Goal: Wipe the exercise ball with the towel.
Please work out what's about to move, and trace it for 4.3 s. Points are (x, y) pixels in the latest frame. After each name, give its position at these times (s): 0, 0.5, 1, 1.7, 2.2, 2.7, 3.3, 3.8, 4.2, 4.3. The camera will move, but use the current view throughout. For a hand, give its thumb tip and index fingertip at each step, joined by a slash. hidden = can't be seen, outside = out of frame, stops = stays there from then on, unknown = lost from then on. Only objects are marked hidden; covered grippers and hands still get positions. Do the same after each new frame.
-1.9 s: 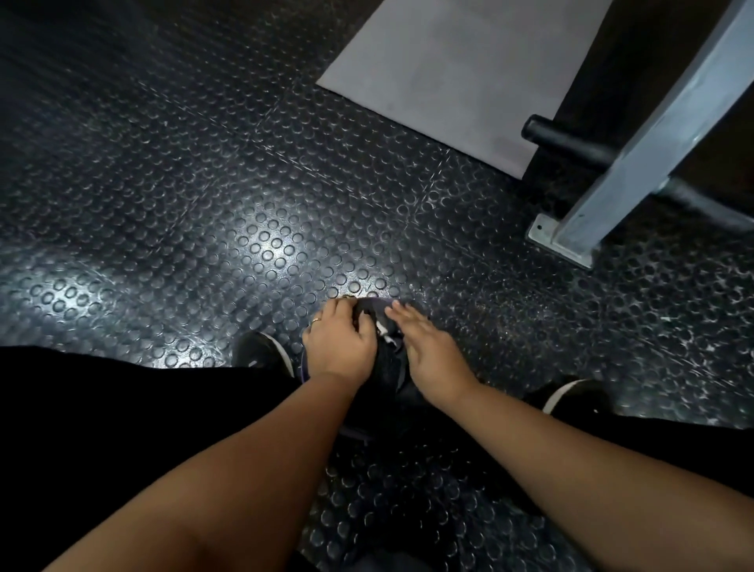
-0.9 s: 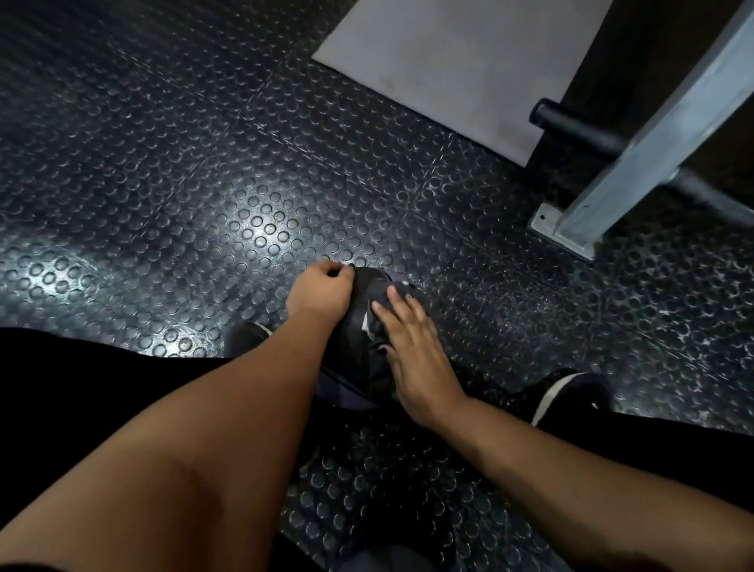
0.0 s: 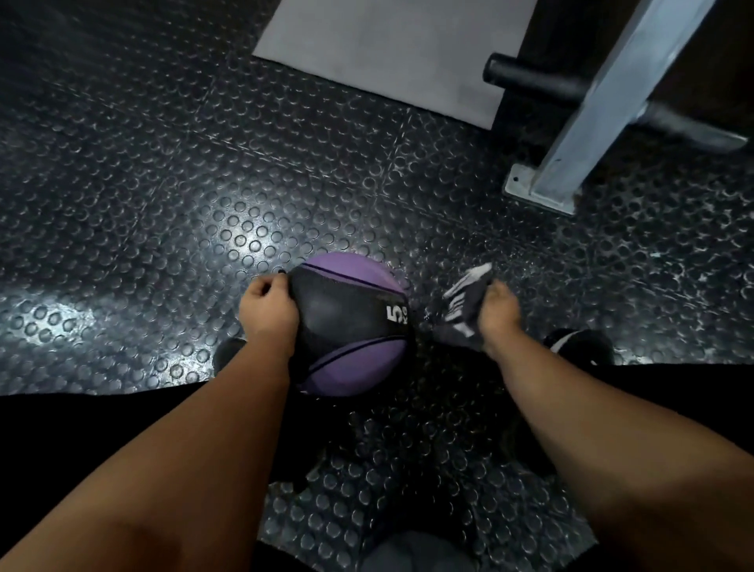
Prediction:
purple and black medicine ball: (345, 323) (324, 323) (327, 318) (331, 318) (333, 320) (332, 319) (331, 320) (329, 318) stops
dark gray towel with white markings: (465, 309) (373, 310) (340, 299) (369, 280) (375, 283) (362, 280) (332, 287) (369, 279) (431, 328) (396, 276)
left hand: (282, 276)/(291, 284) (270, 270)/(253, 291) (284, 271)/(269, 286) (289, 271)/(272, 284) (289, 273)/(272, 285) (285, 274)/(270, 285) (283, 278)/(275, 287) (280, 275)/(272, 284) (269, 265)/(266, 275) (263, 267)/(262, 278)
right hand: (486, 290)/(476, 278) (388, 298)/(386, 277) (347, 302)/(325, 268) (361, 297)/(366, 290) (369, 284)/(383, 276) (365, 282)/(359, 275) (338, 286)/(327, 275) (373, 303)/(363, 268) (450, 337)/(435, 309) (411, 300)/(400, 256)

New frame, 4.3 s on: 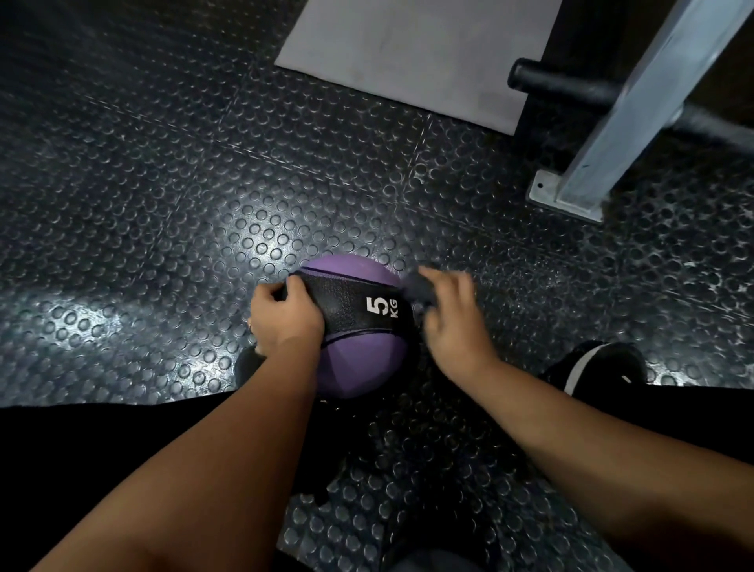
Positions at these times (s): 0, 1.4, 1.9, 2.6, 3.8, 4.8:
purple and black medicine ball: (346, 326) (355, 318) (350, 331) (340, 321) (371, 333) (374, 325)
dark gray towel with white markings: (421, 287) (493, 331) (382, 312) (355, 270) (353, 268) (343, 264)
left hand: (287, 276)/(285, 287) (335, 246)/(337, 251) (331, 274)/(333, 260) (311, 260)/(324, 254) (347, 314)/(337, 302) (350, 289)/(344, 286)
right hand: (435, 311)/(424, 266) (512, 325)/(505, 295) (368, 346)/(360, 294) (367, 291)/(351, 258) (348, 260)/(353, 266) (339, 258)/(342, 266)

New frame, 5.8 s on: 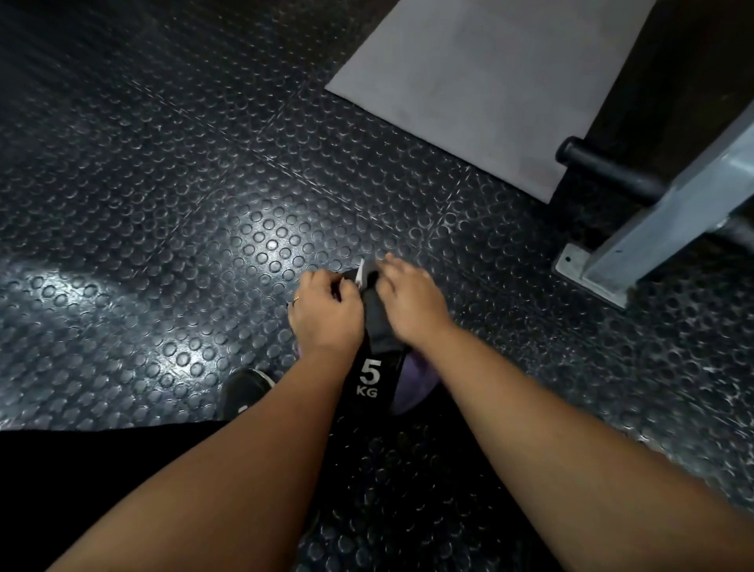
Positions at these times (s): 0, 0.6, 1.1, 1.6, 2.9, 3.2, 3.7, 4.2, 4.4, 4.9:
purple and black medicine ball: (371, 343) (365, 321) (348, 307) (355, 310) (351, 296) (354, 286) (360, 289) (361, 283) (360, 287) (352, 291)
dark gray towel with white markings: (379, 309) (384, 301) (504, 238) (382, 263) (406, 283) (371, 275) (397, 251) (376, 263) (352, 261) (361, 257)
left hand: (345, 278)/(345, 282) (353, 249)/(349, 251) (327, 245)/(334, 241) (322, 261)/(336, 242) (337, 336)/(345, 224) (327, 317)/(332, 223) (349, 315)/(343, 219) (357, 306)/(350, 229) (347, 320)/(360, 263) (341, 323)/(338, 224)
right hand: (380, 277)/(374, 266) (398, 298)/(395, 278) (518, 247)/(503, 244) (379, 260)/(378, 257) (408, 259)/(392, 274) (346, 299)/(329, 259) (389, 225)/(378, 241) (345, 269)/(334, 228) (328, 214)/(327, 197) (349, 225)/(372, 227)

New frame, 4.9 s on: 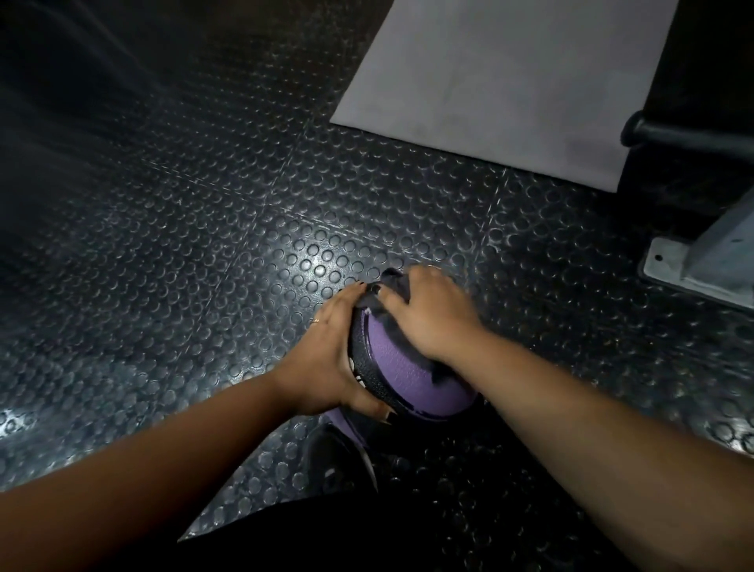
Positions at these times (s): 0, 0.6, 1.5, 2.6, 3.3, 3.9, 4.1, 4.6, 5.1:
purple and black medicine ball: (397, 363) (414, 360) (411, 356) (393, 329) (397, 318) (398, 315) (399, 318) (385, 335) (397, 330)
dark gray towel with white markings: (401, 316) (448, 305) (426, 350) (415, 295) (491, 291) (398, 255) (419, 262) (408, 323) (393, 267)
left hand: (391, 417)/(367, 285) (411, 413)/(388, 277) (412, 397)/(363, 274) (401, 336)/(349, 260) (400, 354)/(368, 243) (409, 374)/(362, 241) (404, 379)/(363, 244) (349, 409)/(347, 263) (383, 401)/(364, 254)
right hand: (379, 285)/(407, 276) (427, 267)/(417, 285) (425, 320)/(431, 282) (392, 266)/(382, 241) (511, 250)/(499, 246) (384, 226)/(389, 229) (401, 226)/(401, 232) (378, 344)/(364, 297) (389, 237)/(388, 231)

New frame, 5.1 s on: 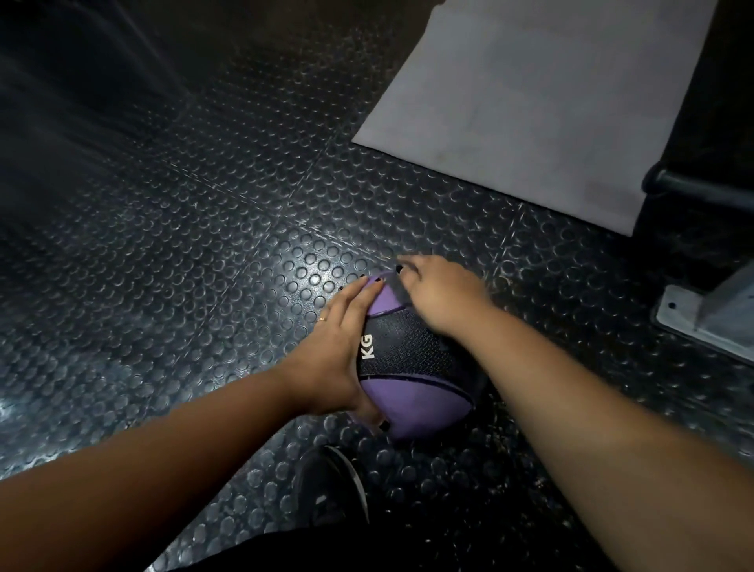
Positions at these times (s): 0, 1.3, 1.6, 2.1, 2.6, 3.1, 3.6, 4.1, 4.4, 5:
purple and black medicine ball: (406, 356) (407, 348) (391, 345) (388, 349) (389, 350) (373, 357) (370, 363) (365, 355) (370, 348) (375, 355)
dark gray towel with white markings: (406, 291) (415, 322) (442, 306) (399, 280) (413, 292) (485, 339) (372, 301) (414, 363) (372, 293) (407, 357)
left hand: (387, 430)/(380, 276) (385, 408)/(366, 269) (373, 409)/(348, 273) (361, 418)/(338, 281) (375, 421)/(349, 280) (360, 387)/(329, 281) (339, 309)/(332, 285) (344, 279)/(352, 266) (345, 281)/(349, 263) (341, 287)/(350, 271)
right hand: (406, 261)/(405, 254) (404, 308)/(409, 271) (448, 297)/(439, 275) (406, 261)/(391, 251) (414, 274)/(405, 265) (509, 302)/(490, 300) (359, 268)/(369, 287) (390, 368)/(387, 321) (378, 260)/(374, 265) (376, 367)/(381, 320)

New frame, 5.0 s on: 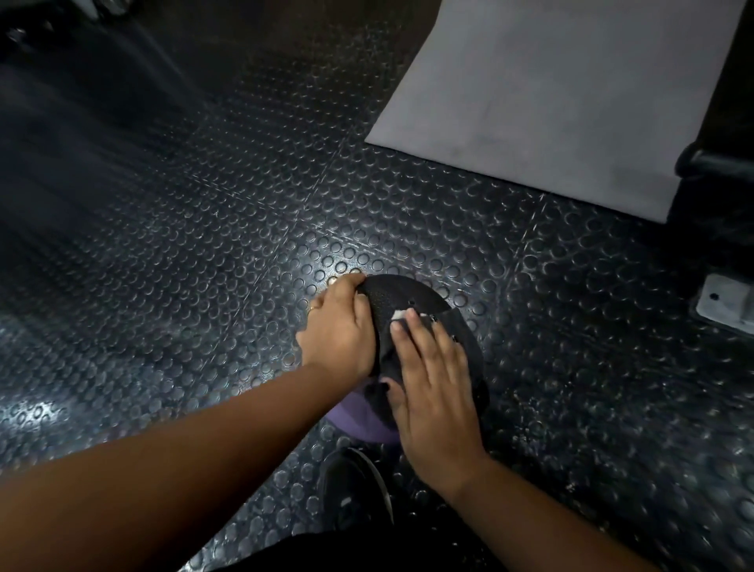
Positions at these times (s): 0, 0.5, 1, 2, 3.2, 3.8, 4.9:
purple and black medicine ball: (392, 359) (392, 364) (387, 366) (374, 359) (353, 399) (362, 392) (337, 370)
dark gray towel with white markings: (424, 360) (420, 305) (422, 351) (414, 333) (367, 339) (394, 391) (477, 371)
left hand: (356, 290)/(365, 273) (350, 307)/(351, 288) (337, 307)/(342, 290) (312, 305)/(317, 295) (308, 351)/(309, 329) (332, 327)/(335, 301) (278, 289)/(278, 291)
right hand: (393, 371)/(397, 323) (406, 273)/(397, 276) (408, 367)/(393, 327) (432, 343)/(417, 313) (345, 301)/(339, 299) (376, 424)/(371, 363) (498, 345)/(483, 325)

